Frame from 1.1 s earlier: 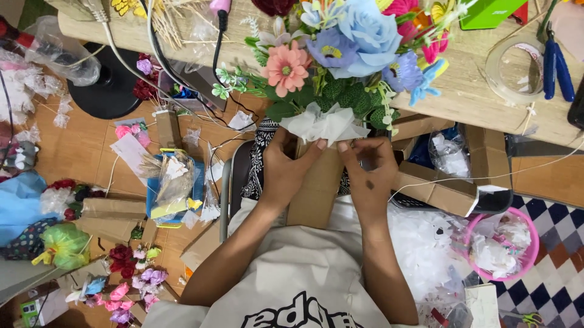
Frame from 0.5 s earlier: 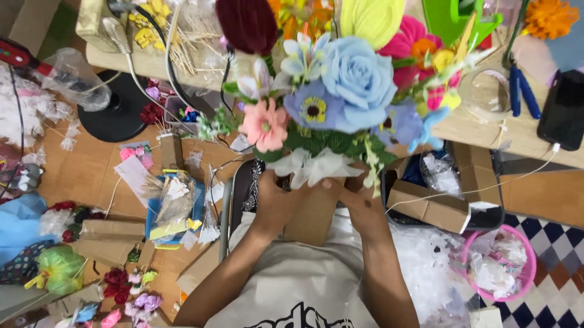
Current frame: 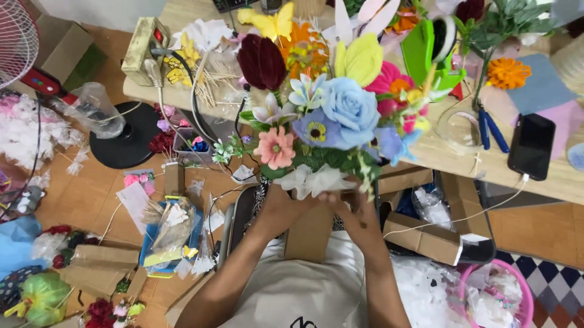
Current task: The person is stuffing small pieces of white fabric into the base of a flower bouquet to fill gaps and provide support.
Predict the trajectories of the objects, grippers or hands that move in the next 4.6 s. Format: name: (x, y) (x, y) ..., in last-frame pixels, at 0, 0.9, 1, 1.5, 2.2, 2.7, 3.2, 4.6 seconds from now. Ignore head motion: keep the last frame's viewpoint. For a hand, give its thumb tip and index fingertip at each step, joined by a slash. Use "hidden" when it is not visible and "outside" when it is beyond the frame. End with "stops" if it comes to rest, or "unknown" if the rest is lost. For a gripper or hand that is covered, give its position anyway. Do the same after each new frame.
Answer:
artificial flower bouquet in cardboard box: (324, 135) (327, 143) (328, 143) (306, 115) (184, 107) (249, 129) (340, 119) (317, 125)
left hand: (331, 192)/(319, 168) (329, 197)/(327, 174) (329, 195)/(329, 173) (314, 173)/(299, 151) (219, 169)/(210, 162) (236, 214)/(226, 194) (328, 182)/(319, 174) (238, 44)/(240, 47)
right hand: (329, 195)/(333, 186) (336, 192)/(346, 189) (334, 191)/(340, 195) (380, 190)/(373, 194) (282, 120)/(287, 101) (302, 101)/(296, 80) (435, 40)/(400, 32) (511, 181)/(497, 119)

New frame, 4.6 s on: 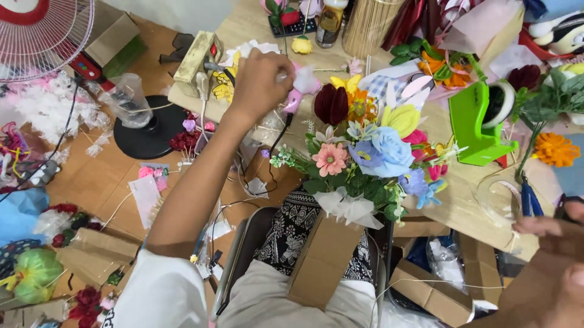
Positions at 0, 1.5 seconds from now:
small white fabric piece: (305, 80) (295, 198)
left hand: (295, 75)/(296, 77) (302, 215)/(268, 200)
right hand: (568, 277)/(559, 206) (320, 239)/(311, 242)

